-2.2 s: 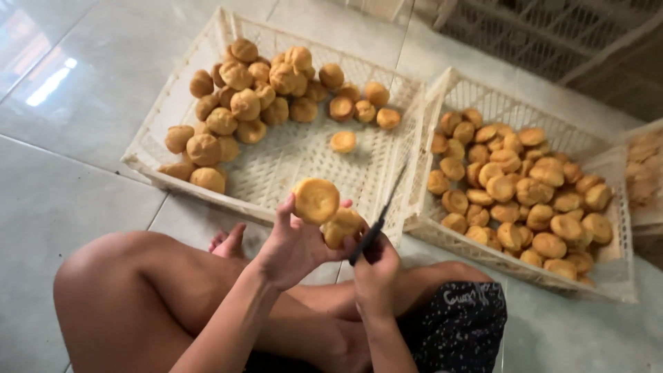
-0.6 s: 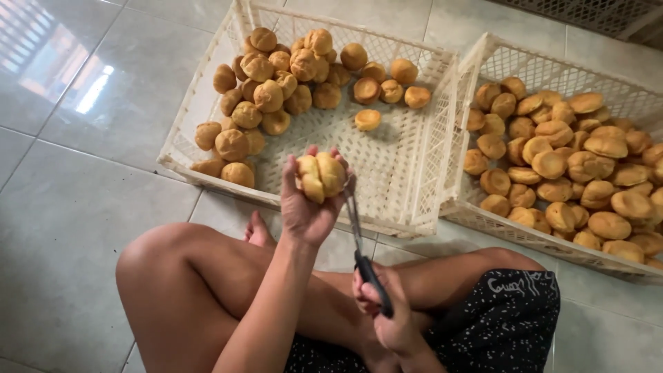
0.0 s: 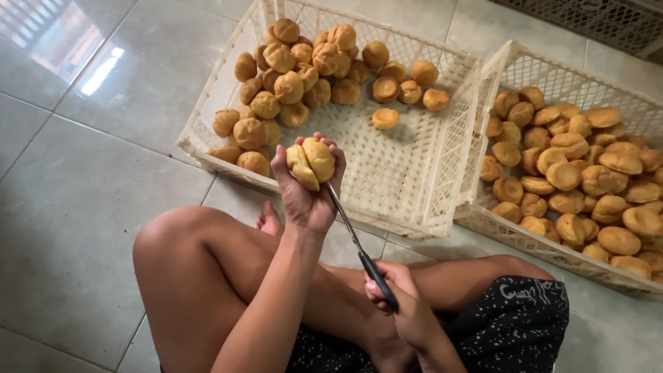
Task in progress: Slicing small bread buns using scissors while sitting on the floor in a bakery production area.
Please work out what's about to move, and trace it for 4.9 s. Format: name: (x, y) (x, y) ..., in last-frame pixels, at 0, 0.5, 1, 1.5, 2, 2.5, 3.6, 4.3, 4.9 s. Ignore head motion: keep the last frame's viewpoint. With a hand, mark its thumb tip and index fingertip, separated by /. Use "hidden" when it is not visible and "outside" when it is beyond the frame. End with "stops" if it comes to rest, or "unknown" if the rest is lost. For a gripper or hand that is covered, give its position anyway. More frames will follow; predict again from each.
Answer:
black-handled scissors: (362, 253) (353, 235) (354, 256) (356, 255) (338, 235) (322, 216) (333, 243) (348, 284) (361, 268)
pair of golden buns: (311, 164) (318, 167) (308, 161) (303, 150) (311, 151) (313, 152) (326, 172) (301, 177) (296, 158)
left hand: (279, 146)/(297, 142) (289, 149)/(306, 146) (277, 143)/(296, 140) (268, 135)/(282, 132) (276, 136)/(292, 133) (274, 139)/(310, 124) (289, 138)/(313, 163) (295, 177)/(311, 184) (262, 130)/(289, 147)
right hand: (369, 284)/(366, 285) (361, 267)/(362, 272) (357, 288)/(354, 293) (366, 284)/(367, 295) (342, 267)/(342, 276) (324, 249)/(322, 253) (336, 282)/(334, 286) (363, 325)/(368, 336) (369, 311)/(362, 310)

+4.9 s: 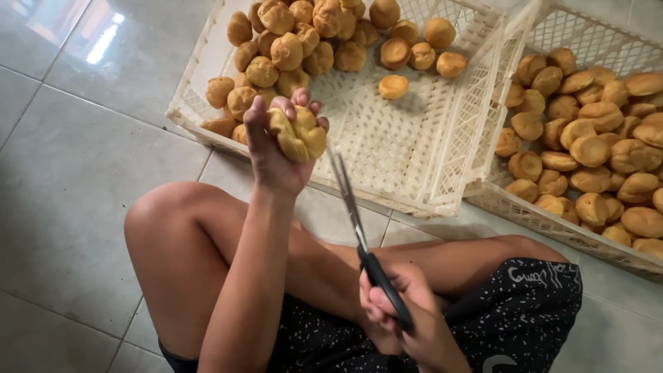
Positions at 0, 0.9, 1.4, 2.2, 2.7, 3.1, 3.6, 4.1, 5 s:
black-handled scissors: (364, 251) (616, 261) (552, 231) (425, 192) (436, 219) (455, 211) (448, 214) (357, 252) (358, 208)
pair of golden buns: (297, 133) (596, 127) (651, 119) stops
pair of brown and yellow buns: (394, 53) (394, 53) (386, 64) (386, 183) (418, 197) (404, 213) (371, 183) (305, 149) (337, 161)
left hand: (257, 101)/(287, 121) (613, 73)/(631, 104) (397, 109)/(407, 56) (377, 165)/(385, 148) (400, 190)/(413, 197) (396, 194)/(422, 182) (361, 164)/(370, 149) (286, 125)/(292, 119) (324, 137)/(335, 130)
right hand: (371, 295)/(363, 293) (550, 240)/(560, 252) (498, 236)/(509, 239) (385, 220)/(401, 221) (402, 233)/(433, 185) (417, 220)/(416, 217) (433, 251)/(424, 246) (368, 282)/(361, 281) (364, 241)/(362, 245)

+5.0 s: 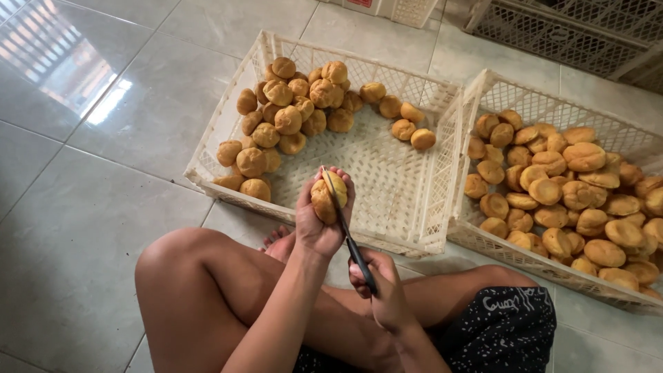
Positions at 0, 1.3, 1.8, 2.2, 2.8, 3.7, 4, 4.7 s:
black-handled scissors: (348, 237) (326, 234) (319, 247) (333, 241) (406, 249) (424, 230) (414, 236) (394, 243)
pair of brown and yellow buns: (328, 196) (304, 177) (299, 177) (324, 183) (499, 121) hidden hidden hidden
pair of small golden buns: (412, 135) (412, 135) (412, 135) (412, 135) (412, 135) (377, 217) (363, 227) (366, 232)
left hand: (317, 175)/(326, 169) (291, 159)/(296, 152) (287, 160)/(290, 150) (299, 181)/(319, 150) (434, 114)/(435, 124) (387, 222)/(391, 214) (355, 216)/(376, 216) (358, 216)/(371, 209)
right hand: (355, 267)/(353, 271) (331, 264)/(330, 271) (320, 278)/(318, 288) (332, 270)/(331, 279) (408, 278)/(394, 276) (394, 248)/(394, 227) (379, 260)/(386, 245) (389, 276)/(402, 242)

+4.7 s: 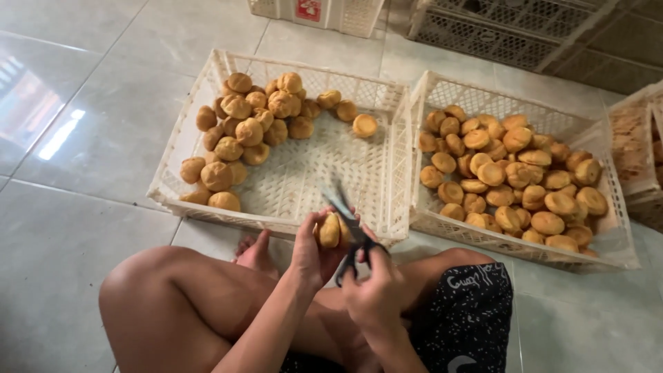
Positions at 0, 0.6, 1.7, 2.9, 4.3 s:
black-handled scissors: (356, 234) (320, 279) (315, 248) (301, 248) (315, 256)
pair of small golden buns: (334, 230) (275, 194) (293, 201) (283, 190) (297, 192)
left hand: (322, 214)/(335, 206) (250, 183)/(259, 176) (269, 188)/(280, 184) (257, 179)/(262, 175) (281, 182)/(295, 175)
right hand: (355, 266)/(363, 232) (329, 305)/(329, 313) (316, 272)/(319, 285) (308, 271)/(313, 282) (323, 289)/(320, 283)

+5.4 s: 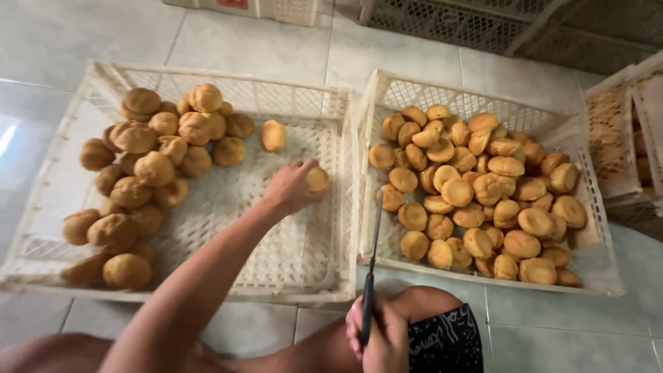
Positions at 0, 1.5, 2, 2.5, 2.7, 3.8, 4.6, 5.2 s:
black-handled scissors: (370, 275) (348, 296) (344, 288) (283, 332) (279, 337) (272, 314) (266, 348) (251, 335)
pair of round golden buns: (314, 179) (271, 331) (267, 307) (172, 282) (164, 280) (208, 282) (152, 275) (157, 281)
left hand: (321, 196)/(317, 165) (275, 287)/(286, 275) (260, 267)/(276, 254) (149, 248)/(175, 240) (138, 249)/(165, 240) (190, 251)/(214, 240) (125, 248)/(152, 238) (135, 244)/(161, 242)
right hand: (360, 306)/(356, 317) (311, 315)/(324, 324) (317, 305)/(330, 286) (294, 367)/(292, 367) outside (281, 346)/(291, 355) outside (264, 371)/outside

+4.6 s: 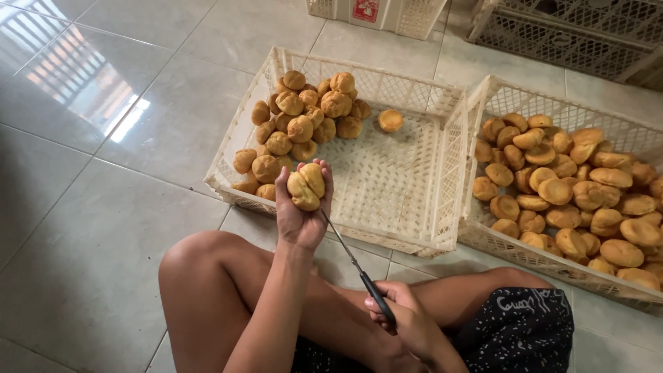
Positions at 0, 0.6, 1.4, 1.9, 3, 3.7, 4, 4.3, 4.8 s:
black-handled scissors: (363, 273) (357, 256) (349, 242) (349, 238) (436, 258) (429, 267) (426, 270) (428, 255) (394, 250)
pair of round golden buns: (307, 186) (316, 186) (331, 191) (336, 195) (524, 141) hidden hidden hidden hidden
pair of puffy golden buns: (391, 120) (391, 120) (391, 120) (391, 120) (391, 120) (391, 120) (393, 122) (376, 171) (380, 199)
left hand: (284, 169)/(299, 168) (295, 165)/(310, 168) (311, 169)/(323, 175) (316, 173)/(329, 177) (489, 124)/(497, 120) (373, 124)/(366, 106) (398, 129)/(392, 121) (375, 186)/(379, 166) (360, 184)/(383, 180)
right hand: (368, 300)/(370, 310) (365, 283)/(368, 292) (353, 272)/(353, 279) (352, 266)/(349, 276) (425, 281)/(421, 281) unknown

